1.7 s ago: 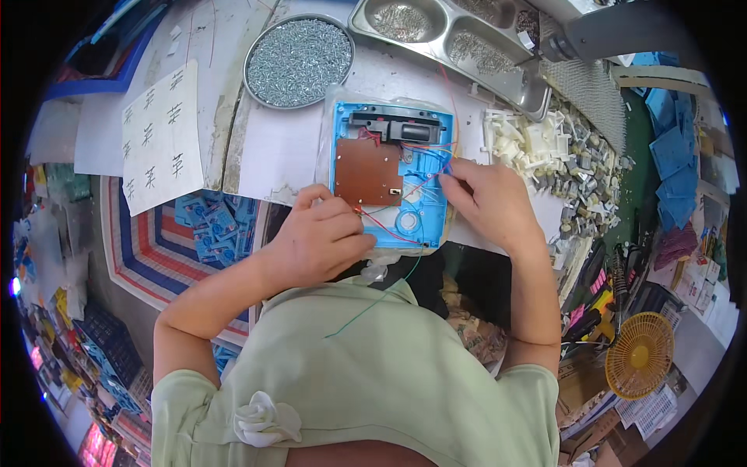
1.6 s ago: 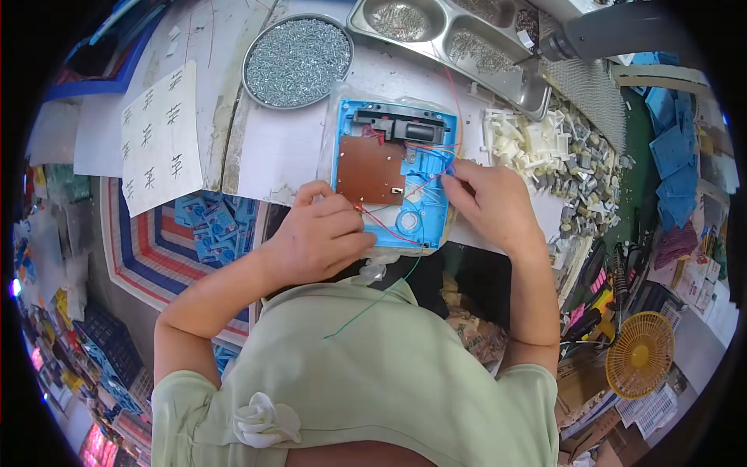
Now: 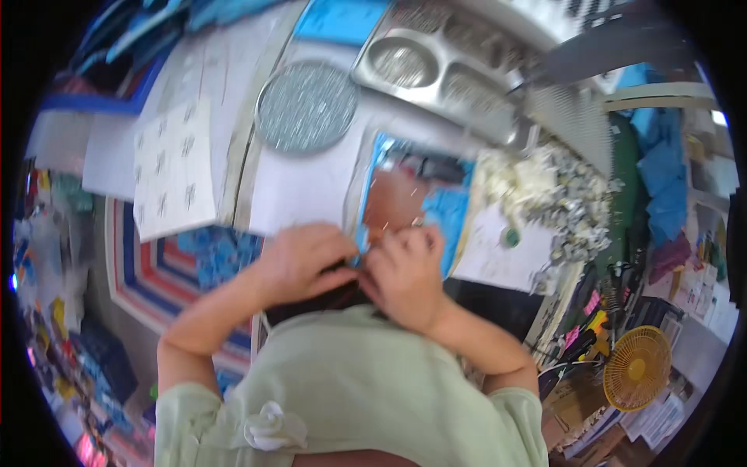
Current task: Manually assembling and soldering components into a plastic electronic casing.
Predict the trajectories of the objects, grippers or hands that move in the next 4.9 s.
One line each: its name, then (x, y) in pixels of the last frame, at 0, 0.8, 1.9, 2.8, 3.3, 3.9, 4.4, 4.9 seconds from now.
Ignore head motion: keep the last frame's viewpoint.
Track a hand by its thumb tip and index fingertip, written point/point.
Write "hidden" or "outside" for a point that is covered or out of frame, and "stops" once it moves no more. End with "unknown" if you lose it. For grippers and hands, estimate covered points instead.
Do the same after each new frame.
small round black speaker: hidden (596, 41) (426, 250) stops
white plastic slider piece: hidden hidden hidden (523, 241) (464, 255) (417, 273) (429, 255) (416, 247)
left hand: (350, 273)/(353, 258) (350, 272)/(358, 260) (348, 269)/(361, 256) (470, 115)/(466, 106) (429, 237)/(441, 235) (403, 273)/(407, 276) (409, 246)/(415, 250) (395, 242)/(404, 243)
right hand: (361, 275)/(371, 257) (587, 36)/(591, 27) (446, 255)/(451, 242) (518, 247)/(525, 240) (472, 271)/(483, 250) (439, 295)/(439, 277) (582, 80)/(604, 73) (587, 70)/(603, 57)

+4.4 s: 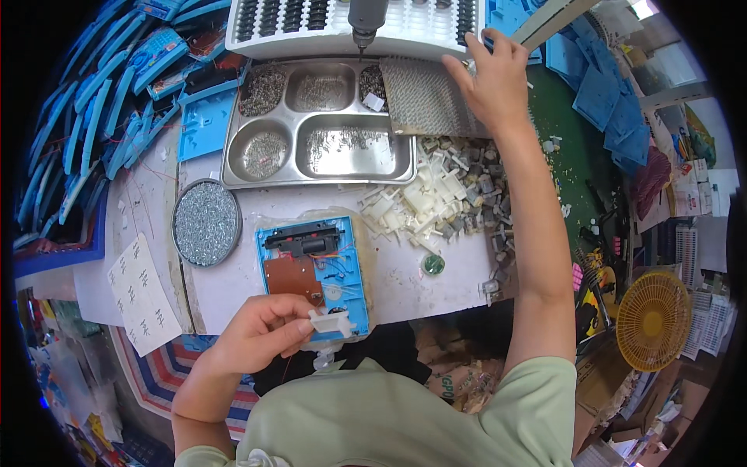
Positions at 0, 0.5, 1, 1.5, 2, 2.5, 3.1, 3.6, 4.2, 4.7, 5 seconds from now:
white plastic slider piece: (331, 323) (319, 320) (308, 329) (346, 342) (442, 331) (425, 346) (398, 302) (368, 305) (342, 291) stops
left hand: (306, 324)/(318, 323) (296, 323)/(309, 319) (289, 336)/(298, 332) (326, 346)/(340, 332) (332, 289)/(329, 282) (341, 315)/(345, 304) (315, 289)/(311, 284) (317, 291)/(309, 291) (315, 283)/(308, 282) (309, 284)/(306, 281) (312, 292)/(310, 285)
right hand: (448, 57)/(470, 35) (452, 43)/(464, 18) (383, 276)/(364, 202) (362, 346)/(352, 325) (460, 330)/(440, 314) (444, 350)/(425, 324) (410, 312)/(412, 290) (389, 312)/(385, 294) (366, 297)/(361, 280) (379, 288)/(379, 274) (492, 227)/(499, 215)

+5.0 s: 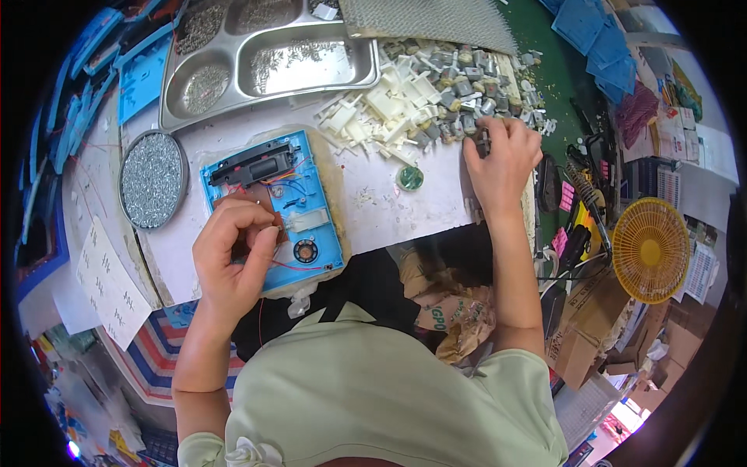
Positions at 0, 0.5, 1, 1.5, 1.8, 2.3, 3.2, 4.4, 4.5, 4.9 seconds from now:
small gray motor: (482, 142) (457, 154) (408, 181) (429, 163) (459, 188) (423, 173) (347, 223) (330, 255) (335, 250) (389, 172)
left hand: (270, 228)/(267, 221) (388, 201)/(392, 182) (397, 196)/(393, 197) (399, 47)/(378, 45) (387, 39)/(374, 33) (359, 143)/(371, 130) (322, 257)/(304, 224) (306, 269)/(299, 256) (292, 264)/(290, 248) (290, 200)/(298, 181)
right hand: (473, 139)/(480, 125) (452, 167)/(463, 146) (392, 200)/(400, 168) (446, 176)/(444, 165) (466, 209)/(454, 161) (433, 191)/(422, 161) (352, 243)/(332, 194) (341, 268)/(326, 262) (345, 259)/(331, 253) (390, 187)/(392, 158)

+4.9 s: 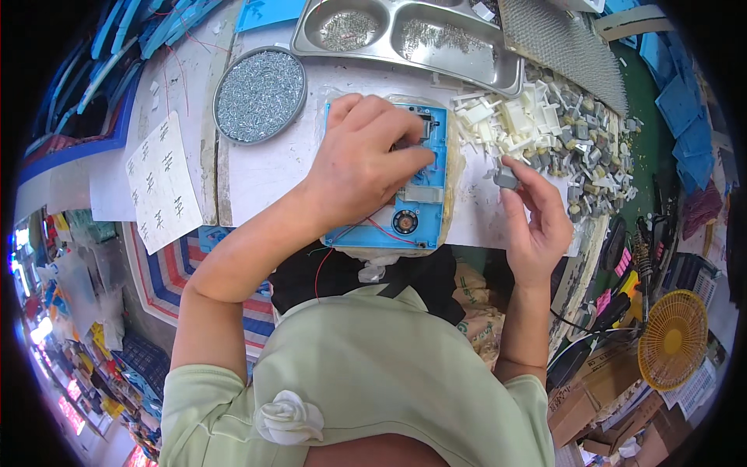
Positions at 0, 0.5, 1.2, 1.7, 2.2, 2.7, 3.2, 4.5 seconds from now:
small gray motor: (505, 180) (431, 160) hidden hidden hidden hidden hidden (430, 159)
left hand: (407, 168)/(428, 153) (357, 211)/(371, 193) (355, 186)/(359, 174) (346, 174)/(352, 158) (374, 180)/(376, 157) (333, 137)/(325, 120) (408, 164)/(412, 150) (397, 170)/(404, 160)
right hand: (500, 193)/(513, 168) (442, 171)/(446, 150) (396, 159)/(379, 143) (388, 165)/(384, 145) (418, 157)/(420, 146) (424, 150)/(423, 141) (429, 155)/(435, 144) (630, 324)/(630, 317)

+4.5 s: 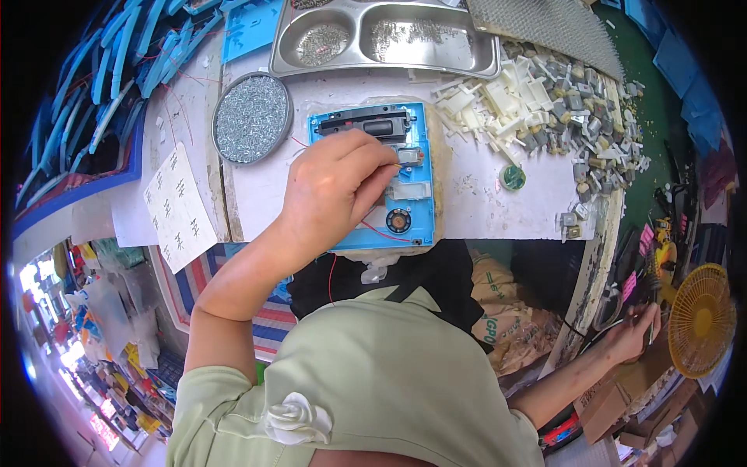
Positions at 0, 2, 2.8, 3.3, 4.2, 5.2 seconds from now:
black soldering iron: (648, 323) (498, 234) (502, 236) (513, 221) (501, 217) (511, 210)
left hand: (385, 170)/(388, 159) (396, 174)/(402, 160) (393, 175)/(405, 159) (381, 158)/(395, 139) (398, 168)/(398, 164) (399, 166)/(396, 165)
right hand: (657, 307)/(658, 299) (473, 231)/(493, 206) (477, 236)/(498, 212) (494, 220)/(514, 196) (476, 215)/(494, 192) (486, 210)/(503, 187)

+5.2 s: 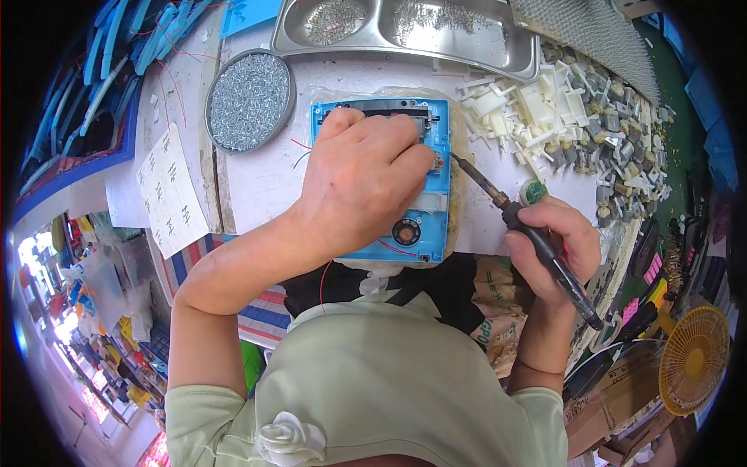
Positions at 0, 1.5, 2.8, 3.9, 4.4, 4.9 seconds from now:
black soldering iron: (531, 237) (426, 147) (477, 228) (472, 230) (476, 224) (467, 220)
left hand: (410, 170)/(407, 171) (384, 157)/(392, 144) (374, 155)/(362, 152) stops
right hand: (503, 232)/(526, 211) (392, 146)/(406, 85) (460, 231)/(478, 207) (460, 226)/(446, 221) (461, 221)/(454, 207) (449, 214)/(444, 197)

